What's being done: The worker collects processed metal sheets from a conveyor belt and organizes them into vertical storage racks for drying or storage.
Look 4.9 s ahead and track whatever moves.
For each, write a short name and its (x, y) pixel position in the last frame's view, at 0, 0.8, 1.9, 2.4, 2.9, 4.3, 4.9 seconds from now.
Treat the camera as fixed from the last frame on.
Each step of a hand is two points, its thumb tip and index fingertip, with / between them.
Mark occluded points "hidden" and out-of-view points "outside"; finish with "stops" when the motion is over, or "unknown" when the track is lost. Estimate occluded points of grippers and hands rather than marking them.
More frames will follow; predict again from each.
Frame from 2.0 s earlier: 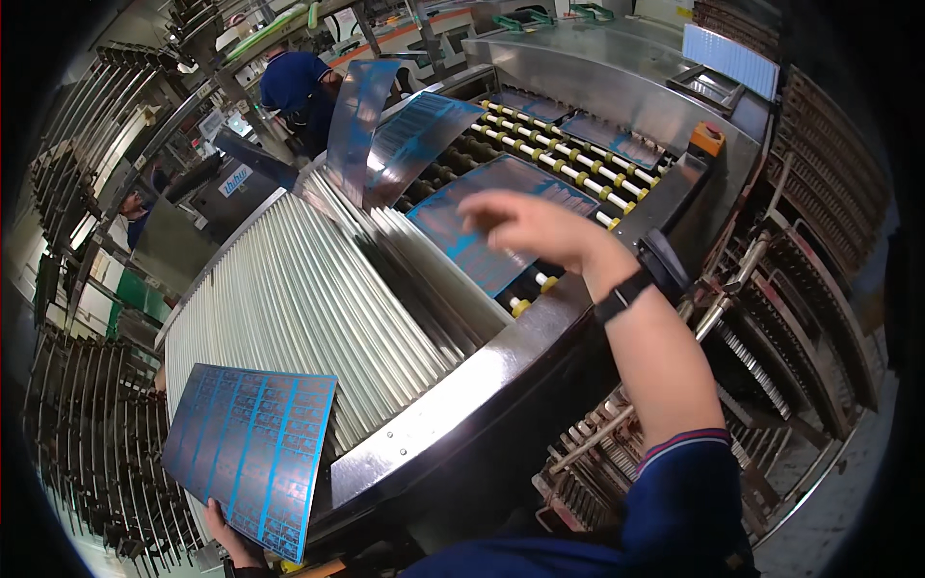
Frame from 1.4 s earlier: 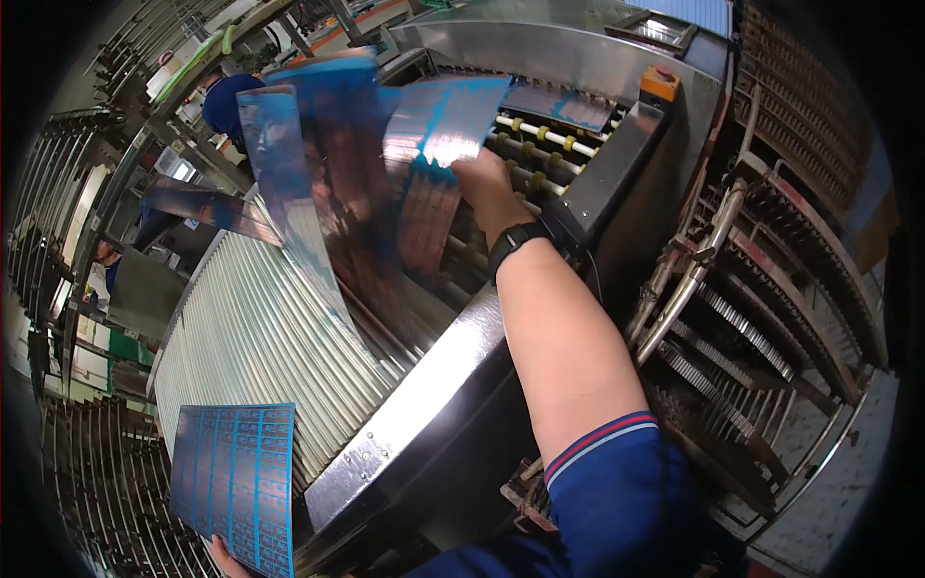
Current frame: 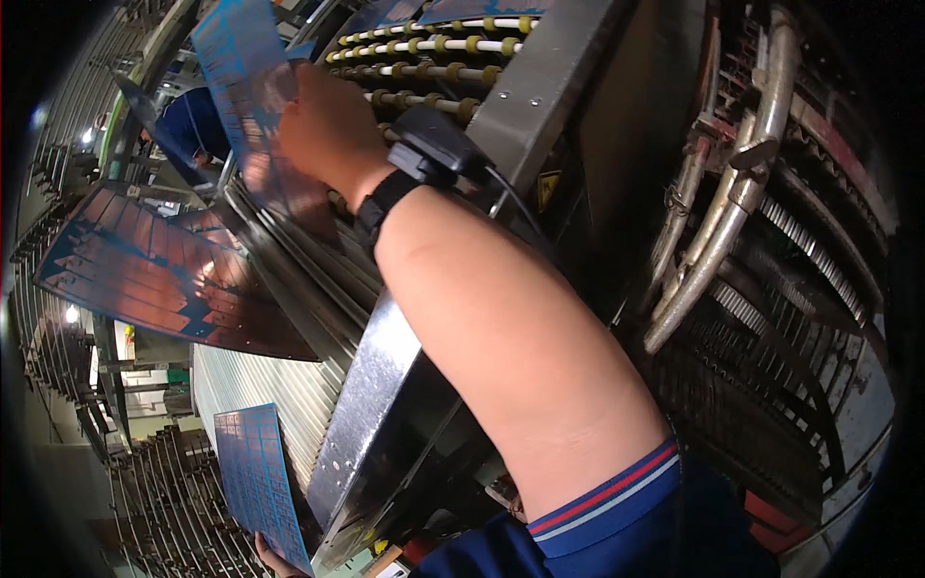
blue-striped copper circuit panel: (257, 480) (280, 473) outside outside outside hidden outside
blue-patterned copper sheet: (257, 101) (290, 154) hidden hidden hidden hidden hidden
left hand: (251, 534)/(259, 526) (265, 530)/(270, 516) outside outside unknown
right hand: (291, 104)/(295, 89) (334, 127)/(338, 123) (257, 555)/(230, 529) outside outside outside outside

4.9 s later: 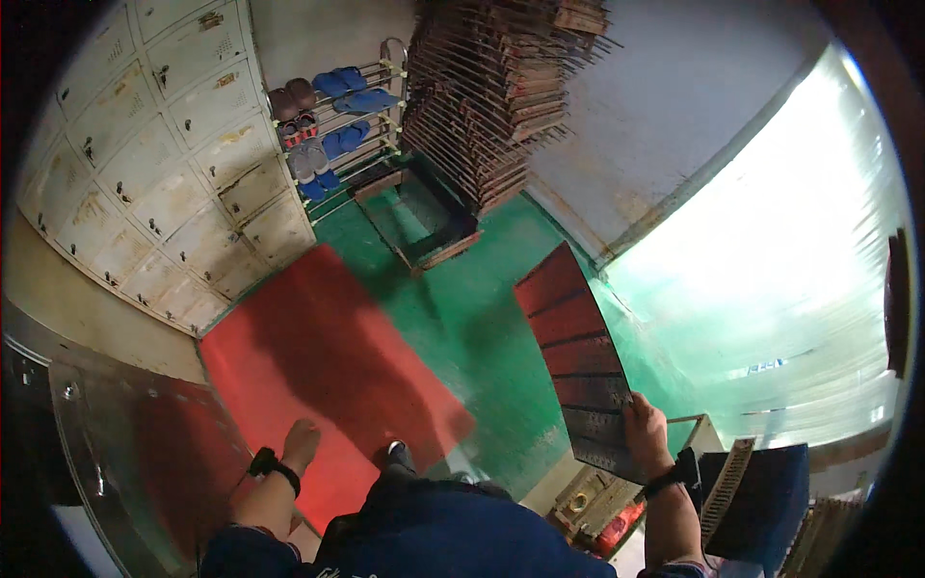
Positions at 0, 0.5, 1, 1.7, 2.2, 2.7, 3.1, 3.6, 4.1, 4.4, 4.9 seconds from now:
blue-striped copper circuit panel: (581, 364) (501, 249) (431, 190) (423, 191) (428, 193) (430, 192) (431, 191) (425, 191) hidden hidden hidden
partly filled slotted metal rack: (413, 214) (413, 214) (413, 214) (413, 214) (413, 214) (413, 214) (413, 214) (413, 214) (413, 214) (417, 218) (492, 263)
left hand: (316, 434)/(314, 431) (309, 412)/(302, 408) (343, 337)/(333, 334) (410, 312)/(395, 308) (403, 309)/(389, 306) (399, 308)/(387, 304) (397, 307)/(386, 301) (396, 313)/(383, 310) (378, 308)/(369, 302) (371, 321)/(361, 312) (364, 310)/(366, 293)
right hand: (627, 412)/(627, 399) (531, 267)/(529, 255) (456, 194)/(455, 192) (440, 187)/(440, 183) (441, 189)/(439, 183) (445, 186)/(445, 183) (444, 184)/(445, 182) (439, 212)/(440, 200) (467, 297)/(469, 299) (442, 269)/(438, 272) (546, 319)/(538, 324)

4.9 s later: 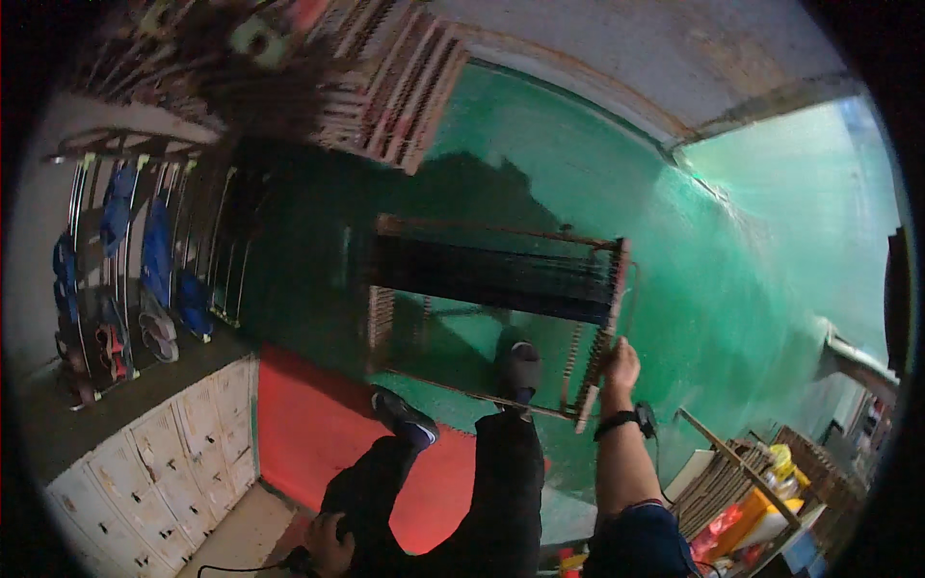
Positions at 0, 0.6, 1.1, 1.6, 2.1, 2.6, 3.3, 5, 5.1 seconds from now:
partly filled slotted metal rack: (491, 311) (576, 201) (597, 183) (597, 183) hidden hidden hidden hidden hidden
left hand: (350, 540)/(337, 518) (390, 538)/(383, 516) (386, 509)/(386, 486) (591, 296)/(598, 275) (779, 569)/(780, 558) outside outside unknown
right hand: (623, 337)/(612, 350) (667, 268)/(661, 277) (658, 308)/(654, 301) unknown

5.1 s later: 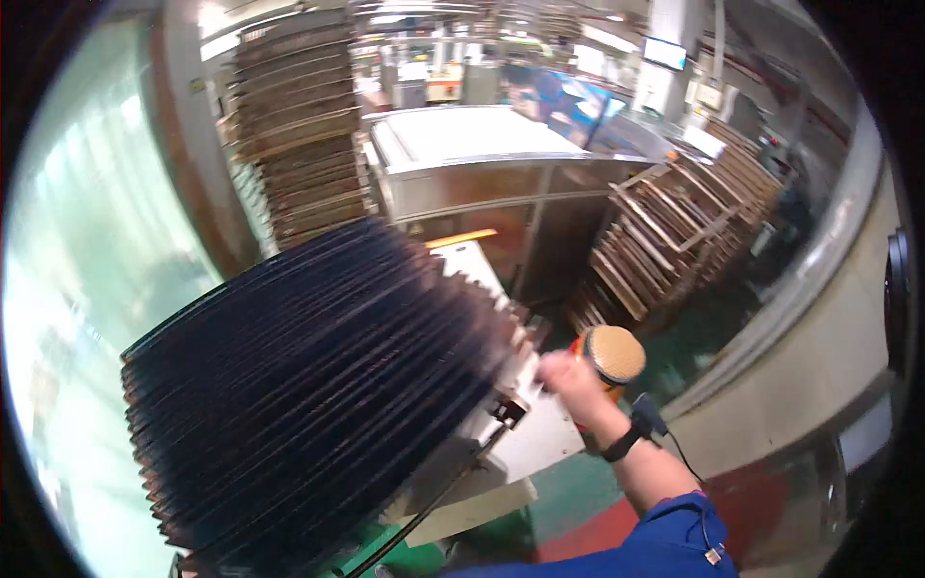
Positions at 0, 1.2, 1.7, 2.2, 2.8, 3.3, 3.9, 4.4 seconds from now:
metal rack full of dark blue panels: (311, 397) (149, 413) (107, 423) (78, 436) (63, 471) hidden hidden hidden
left hand: (223, 469)/(236, 459) (142, 506)/(151, 502) (107, 495)/(117, 490) (110, 529)/(105, 522) unknown
right hand: (542, 368)/(540, 383) (282, 327)/(283, 325) (181, 336)/(185, 345) (115, 360)/(121, 365) (78, 408)/(83, 411) (55, 460)/(57, 460) unknown

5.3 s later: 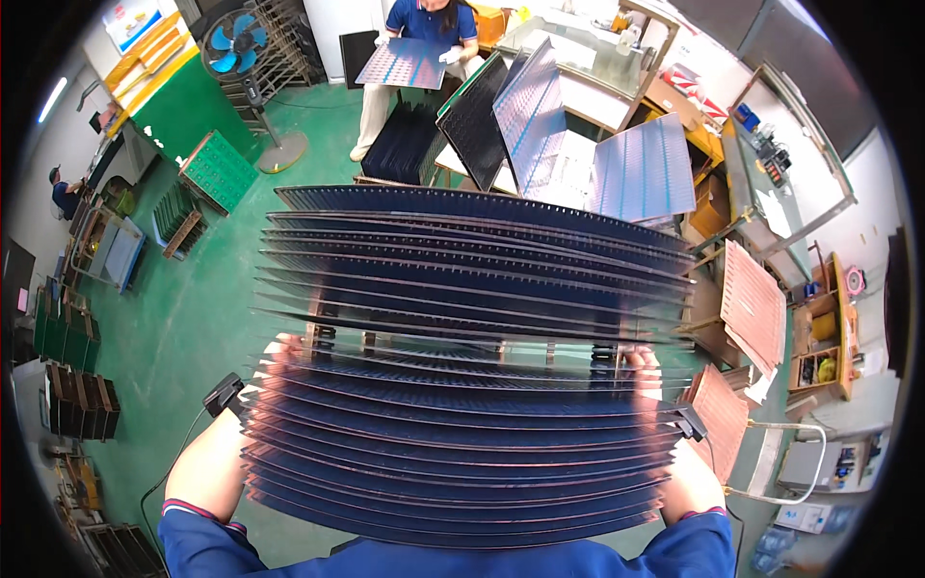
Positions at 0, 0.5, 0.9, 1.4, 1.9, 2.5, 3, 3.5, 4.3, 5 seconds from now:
metal rack full of dark blue panels: (465, 361) (431, 290) (438, 288) (440, 253) (440, 253) hidden hidden hidden hidden hidden
left hand: (286, 342)/(309, 343) (332, 286)/(345, 298) (342, 290)/(353, 298) (294, 303)/(304, 303) (387, 409)/(388, 399) outside outside outside unknown
right hand: (631, 354)/(618, 356) (567, 350)/(563, 354) (572, 371)/(572, 374) (567, 419)/(556, 425) outside outside outside unknown

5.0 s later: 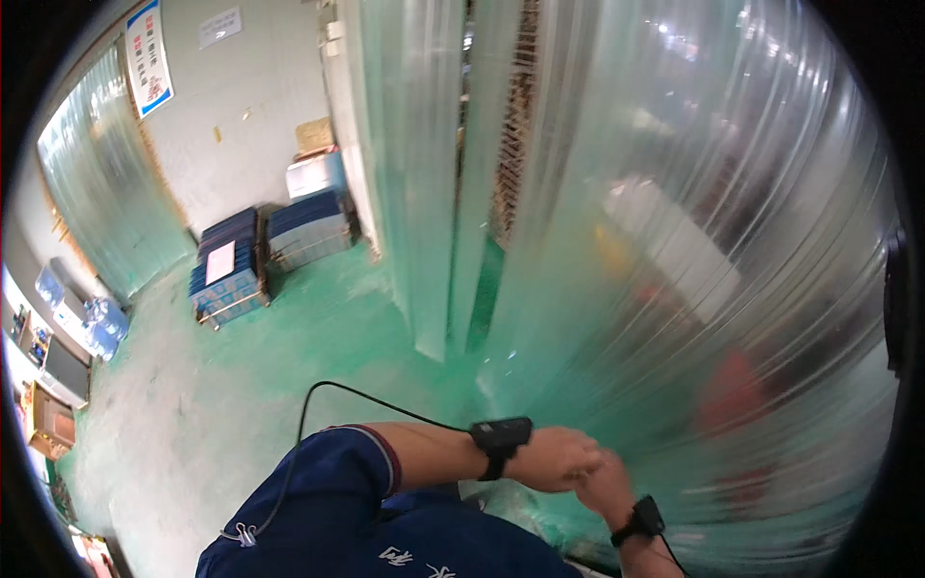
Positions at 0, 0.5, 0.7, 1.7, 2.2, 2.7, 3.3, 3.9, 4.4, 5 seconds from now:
empty slotted metal rack: hidden (739, 173) (739, 173) (739, 173) (739, 173) (739, 173) (730, 170) (748, 144) (716, 174) (662, 231)
clear plastic strip curtain: (636, 275) (734, 415) (752, 477) (561, 183) stops
left hand: (580, 482)/(583, 472) (649, 296)/(663, 279) (604, 294)/(605, 278) (750, 309)/(750, 307) (753, 267)/(750, 267) (732, 203)/(727, 202) (715, 185)/(713, 188) (735, 165)/(733, 165) (736, 222)/(737, 224) (725, 270)/(718, 274)
right hand: (576, 480)/(580, 468) (751, 483)/(759, 471) (771, 537)/(781, 529) (773, 450)/(768, 456) (794, 323)/(793, 327) (771, 203)/(771, 194) (746, 157)/(744, 155) (762, 127)/(759, 127) (709, 147)/(705, 146) (658, 149)/(651, 138)

